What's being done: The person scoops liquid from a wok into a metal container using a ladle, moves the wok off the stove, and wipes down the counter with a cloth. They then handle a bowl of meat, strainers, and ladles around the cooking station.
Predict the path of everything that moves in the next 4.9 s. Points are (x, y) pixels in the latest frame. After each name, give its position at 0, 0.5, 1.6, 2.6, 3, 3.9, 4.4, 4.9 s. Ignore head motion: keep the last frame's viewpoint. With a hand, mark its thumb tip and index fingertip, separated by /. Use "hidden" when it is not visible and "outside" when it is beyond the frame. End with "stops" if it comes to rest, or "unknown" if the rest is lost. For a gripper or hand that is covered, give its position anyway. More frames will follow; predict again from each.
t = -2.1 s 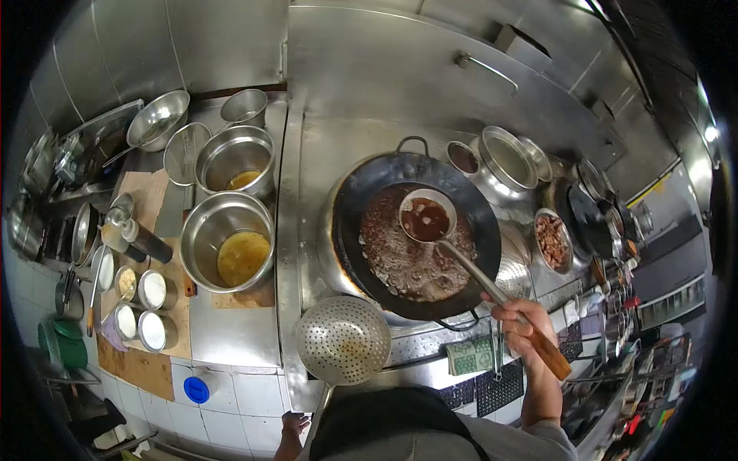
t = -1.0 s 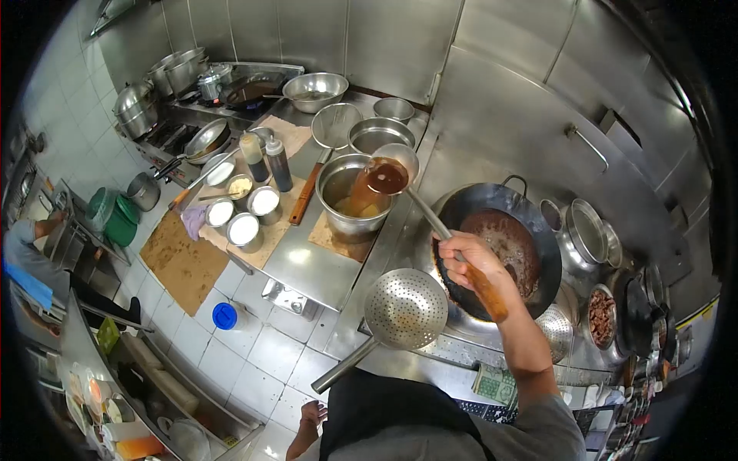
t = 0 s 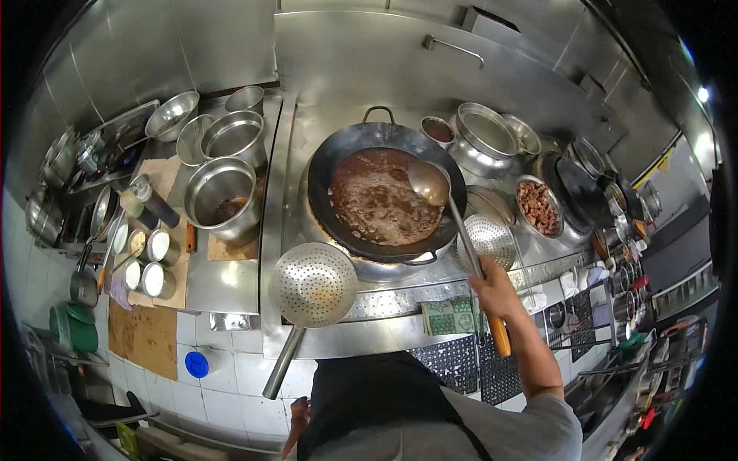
steel ladle with wooden handle: (461, 230) (450, 262) (305, 178) (421, 201) (348, 177) (282, 188) (470, 221) (479, 227)
left hand: (306, 396)/(309, 397) (306, 398)/(310, 397) (307, 405)/(309, 402) (302, 399)/(307, 404) (305, 407)/(310, 407) (318, 376)/(317, 371) (422, 363)/(418, 363) (451, 344)/(444, 344)
right hand: (473, 277)/(472, 264) (482, 271)/(461, 275) (341, 228)/(336, 207) (449, 201)/(432, 209) (391, 169)/(367, 185) (311, 237)/(307, 219) (485, 277)/(477, 259) (492, 269)/(489, 250)

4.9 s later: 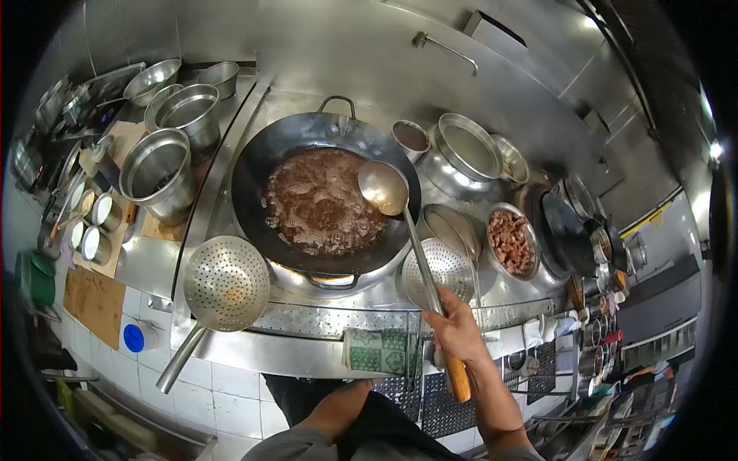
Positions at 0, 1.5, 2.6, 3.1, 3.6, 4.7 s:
steel ladle with wooden handle: (420, 256) (168, 167) (358, 245) (325, 213) (190, 153) (365, 239)
left hand: (385, 376)/(378, 374) (221, 406)/(226, 403) (223, 404)/(232, 393) (198, 398)/(208, 385) (172, 400)/(179, 387) (221, 390)/(228, 378)
right hand: (426, 314)/(428, 287) (190, 166)/(186, 176) (373, 281)/(370, 279) (369, 218)/(342, 229) (210, 143)/(205, 162) (373, 279)/(372, 275)

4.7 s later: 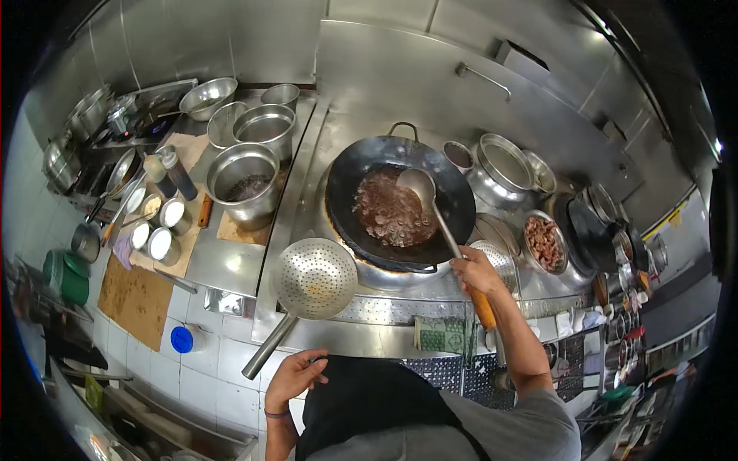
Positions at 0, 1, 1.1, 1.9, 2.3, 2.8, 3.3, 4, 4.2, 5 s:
steel ladle with wooden handle: (446, 234) (344, 164) (307, 163) (431, 201) (442, 244) (412, 209) (297, 166) (428, 200) (450, 228) (371, 182)
left hand: (326, 363)/(328, 355) (283, 366)/(287, 358) (277, 367)/(281, 359) (316, 373)/(317, 363) (328, 372)/(328, 361) (299, 377)/(299, 367) (278, 367)/(278, 357) (325, 370)/(320, 358) (338, 372)/(333, 362) (295, 372)/(292, 363)
right hand: (453, 262)/(450, 261) (375, 158)/(358, 172) (329, 157)/(320, 170) (439, 234)/(435, 222) (454, 262)/(451, 263) (450, 210)/(431, 220) (313, 165)/(314, 169) (434, 231)/(434, 215) (452, 254)/(450, 248) (405, 181)/(391, 190)

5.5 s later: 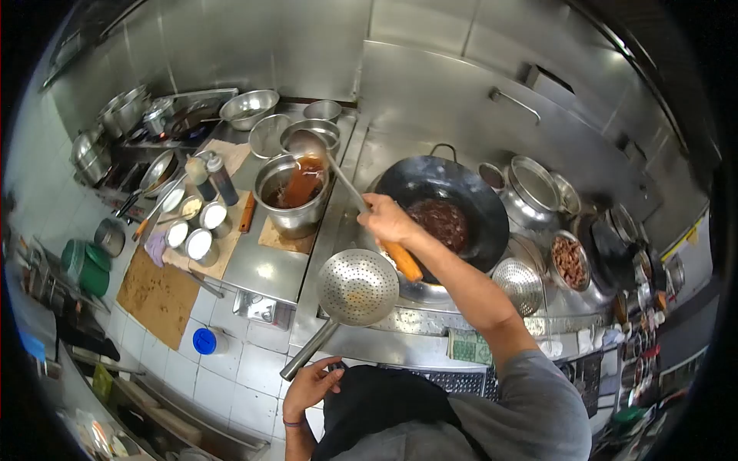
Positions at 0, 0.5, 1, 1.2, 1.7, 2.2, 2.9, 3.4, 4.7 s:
steel ladle with wooden handle: (349, 189) (443, 235) (558, 345) (559, 353) (557, 338) (563, 338) (561, 344) stops
left hand: (341, 373)/(340, 362) (390, 375)/(388, 364) (426, 377)/(424, 368) (441, 376)/(437, 366) (455, 377)/(450, 367) (460, 374)/(456, 363) (484, 376)/(481, 365) (488, 356)/(493, 331) (443, 350)/(441, 340)
right hand: (362, 217)/(361, 206) (469, 292)/(476, 263) (553, 382)/(563, 368) (557, 380)/(566, 367) (555, 364)/(565, 351) (565, 356)/(574, 347) (564, 359)/(566, 355) (553, 364)/(553, 362) (592, 337)/(604, 336)

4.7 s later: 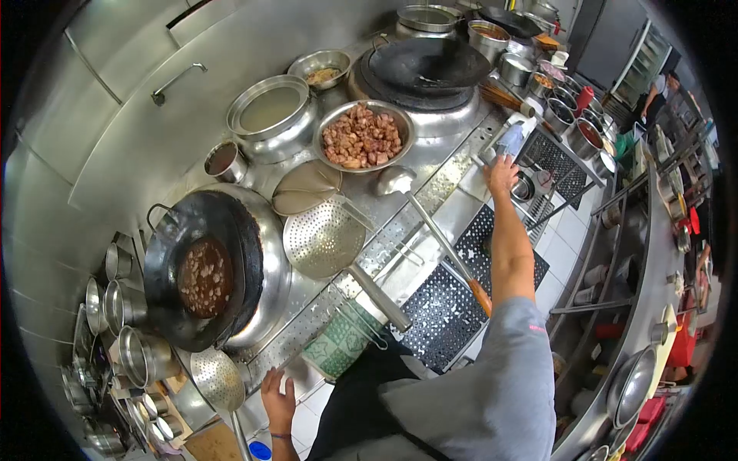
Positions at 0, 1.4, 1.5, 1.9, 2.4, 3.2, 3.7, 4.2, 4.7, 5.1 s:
steel ladle with wooden handle: (438, 235) (438, 235) (438, 235) (434, 225) (456, 231) (154, 209) (148, 219) (104, 233) (68, 256) (63, 274)
large black wok: (204, 271) (204, 271) (204, 271) (204, 271) (204, 271) (202, 269) (198, 276) (165, 284) (129, 296) (118, 303)
small folded white cloth: (494, 158) (278, 382) (268, 395) (247, 401) (220, 358) (228, 337) (222, 344) (188, 363) (152, 373) (141, 379)
left hand: (291, 382)/(284, 374) (280, 380)/(282, 368) (265, 391)/(267, 380) (234, 395)/(244, 384) (199, 357)/(219, 341) (223, 322)/(225, 324) (216, 330)/(219, 332) (181, 350)/(184, 354) (143, 362)/(147, 364) (133, 369)/(136, 372)
right hand: (485, 168)/(500, 153) (372, 288)/(376, 282) (408, 286)/(414, 282) (451, 267)/(458, 254) (456, 289)/(462, 279) (173, 228)/(166, 211) (148, 237)/(144, 221) (100, 256)/(94, 239) (64, 281)/(57, 269) (58, 296)/(52, 289)

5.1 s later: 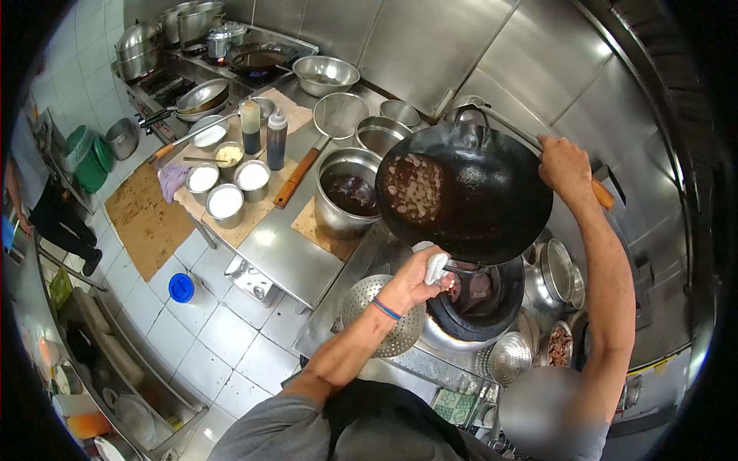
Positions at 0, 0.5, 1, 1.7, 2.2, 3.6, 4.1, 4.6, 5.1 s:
steel ladle with wooden handle: (522, 135) (509, 115) (507, 98) (517, 116) (562, 219) (533, 408) (539, 408) hidden hidden
large black wok: (464, 194) (462, 181) (462, 167) (466, 180) (463, 242) (458, 262) stops
small folded white cloth: (436, 265) (414, 255) (409, 255) (412, 263) (444, 318) (461, 406) (472, 404) (470, 415) hidden
left hand: (445, 251)/(446, 258) (425, 239)/(435, 250) (422, 236)/(445, 245) (425, 248)/(445, 258) (451, 305)/(447, 308) (462, 414)/(454, 394) (470, 412)/(464, 396) (450, 422)/(441, 411) (327, 427)/(319, 416)
right hand: (548, 159)/(545, 141) (538, 131)/(536, 125) (539, 117)/(536, 108) (552, 138)/(543, 124) (569, 256)/(577, 242) (516, 433)/(523, 428) (512, 414)/(519, 407) (502, 405)/(507, 397) (399, 395)/(397, 385)

